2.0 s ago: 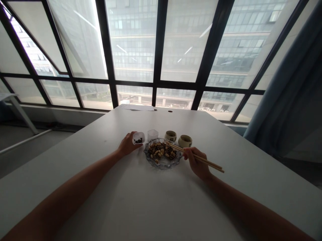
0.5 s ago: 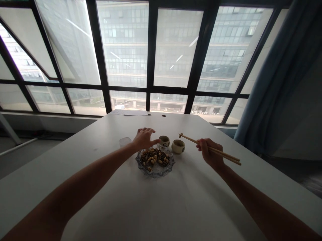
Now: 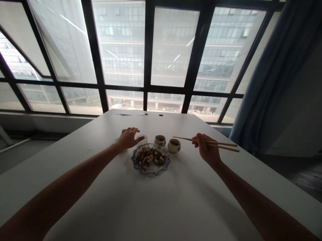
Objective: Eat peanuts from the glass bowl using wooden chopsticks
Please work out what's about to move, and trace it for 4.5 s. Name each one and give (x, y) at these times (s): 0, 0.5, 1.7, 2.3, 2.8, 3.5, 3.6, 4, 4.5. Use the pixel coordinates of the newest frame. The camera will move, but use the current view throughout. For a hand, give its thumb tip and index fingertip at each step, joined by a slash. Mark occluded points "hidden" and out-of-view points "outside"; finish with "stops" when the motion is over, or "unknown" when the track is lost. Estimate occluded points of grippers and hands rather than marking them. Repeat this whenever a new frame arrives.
pair of wooden chopsticks: (205, 143) (175, 142) (183, 152) (180, 157) (177, 162) (177, 157) (177, 156) (179, 154) (185, 161)
small translucent plastic cup with dark pieces: (121, 142) (121, 142) (126, 147) (126, 146) (124, 145) (122, 144) (121, 144) stops
left hand: (144, 137)/(140, 132) (128, 142)/(119, 133) (130, 152)/(127, 140) (130, 152)/(126, 140) (129, 149)/(122, 139) (128, 148)/(119, 137) (127, 147)/(118, 137) (126, 144)/(118, 131) (147, 142)/(143, 130)
right hand: (197, 133)/(192, 140) (167, 136)/(168, 146) (183, 143)/(177, 150) (176, 148)/(171, 153) (167, 156)/(167, 161) (168, 152)/(167, 158) (171, 149)/(168, 154) (174, 147)/(170, 152) (176, 156)/(174, 160)

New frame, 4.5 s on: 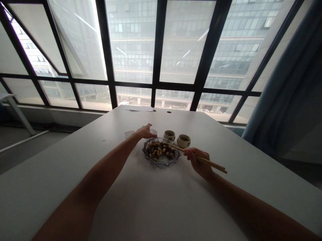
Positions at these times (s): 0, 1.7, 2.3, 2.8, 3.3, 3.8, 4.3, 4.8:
pair of wooden chopsticks: (195, 156) (203, 146) (209, 142) (194, 151) (195, 152) (195, 152) (196, 156) (194, 158)
left hand: (156, 137)/(152, 126) (174, 140)/(173, 132) (175, 141)/(169, 136) (146, 125)/(144, 122) (134, 138)/(127, 130) (136, 141)/(129, 134) (137, 143)/(132, 134) (137, 145)/(134, 134)
right hand: (187, 150)/(184, 154) (196, 138)/(191, 142) (205, 132)/(194, 142) (181, 147)/(182, 154) (187, 143)/(182, 149) (187, 145)/(183, 151) (188, 147)/(184, 152) (184, 151)/(182, 156)

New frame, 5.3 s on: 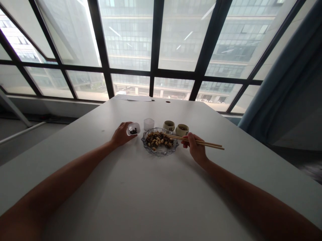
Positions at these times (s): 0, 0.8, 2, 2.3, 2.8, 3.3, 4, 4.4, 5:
pair of wooden chopsticks: (194, 141) (208, 134) (180, 119) (178, 125) (179, 131) (173, 134) (174, 134) (175, 134) (172, 132)
right hand: (189, 133)/(183, 138) (203, 125)/(196, 130) (168, 114)/(171, 125) (162, 127)/(170, 134) (167, 129)/(174, 135) (162, 130)/(166, 138) unknown

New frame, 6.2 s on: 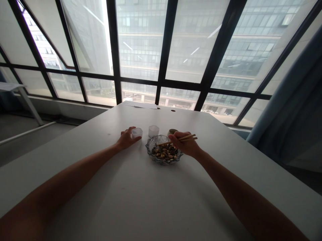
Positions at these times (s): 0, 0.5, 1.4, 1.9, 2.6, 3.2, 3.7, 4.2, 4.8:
pair of wooden chopsticks: (185, 150) (192, 162) (194, 157) (196, 155) (197, 156) (211, 146) (209, 147) (213, 145) (195, 144)
left hand: (140, 137)/(136, 128) (140, 138)/(137, 127) (137, 135)/(132, 126) (157, 130)/(152, 120) (155, 132)/(152, 120) (178, 139)/(173, 131) (178, 138)/(178, 127) (177, 139)/(173, 133) (142, 131)/(139, 123)

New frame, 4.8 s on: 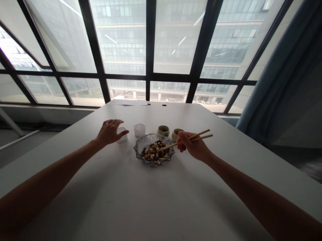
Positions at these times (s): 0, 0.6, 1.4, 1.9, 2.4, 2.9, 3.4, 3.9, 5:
pair of wooden chopsticks: (185, 141) (182, 145) (186, 144) (182, 145) (184, 142) (186, 146) (186, 148) (185, 146) (182, 145)
left hand: (130, 131)/(127, 123) (128, 137)/(120, 128) (128, 138)/(121, 128) (129, 137)/(122, 127) (128, 138)/(122, 129) stops
right hand: (181, 132)/(179, 144) (177, 133)/(177, 146) (178, 136)/(179, 147) (174, 140)/(175, 147) (183, 132)/(179, 142) (189, 136)/(182, 146) (189, 137)/(182, 146) (190, 137)/(182, 145) (185, 137)/(178, 145)

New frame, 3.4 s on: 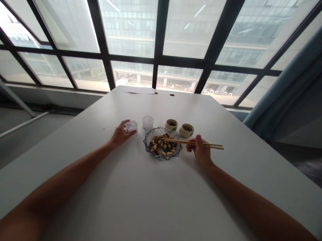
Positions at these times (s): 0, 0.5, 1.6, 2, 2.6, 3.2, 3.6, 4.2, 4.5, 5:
pair of wooden chopsticks: (193, 143) (193, 142) (190, 140) (193, 143) (191, 145) (201, 138) (200, 136) (204, 136) (195, 142) (194, 140)
right hand: (198, 134)/(189, 141) (199, 134)/(189, 140) (194, 134)/(186, 140) (194, 136)/(187, 140) (191, 139)/(184, 142) (200, 132)/(193, 134) (198, 131)/(193, 132) (202, 123)/(197, 136) (184, 134)/(184, 145) (186, 132)/(185, 142)

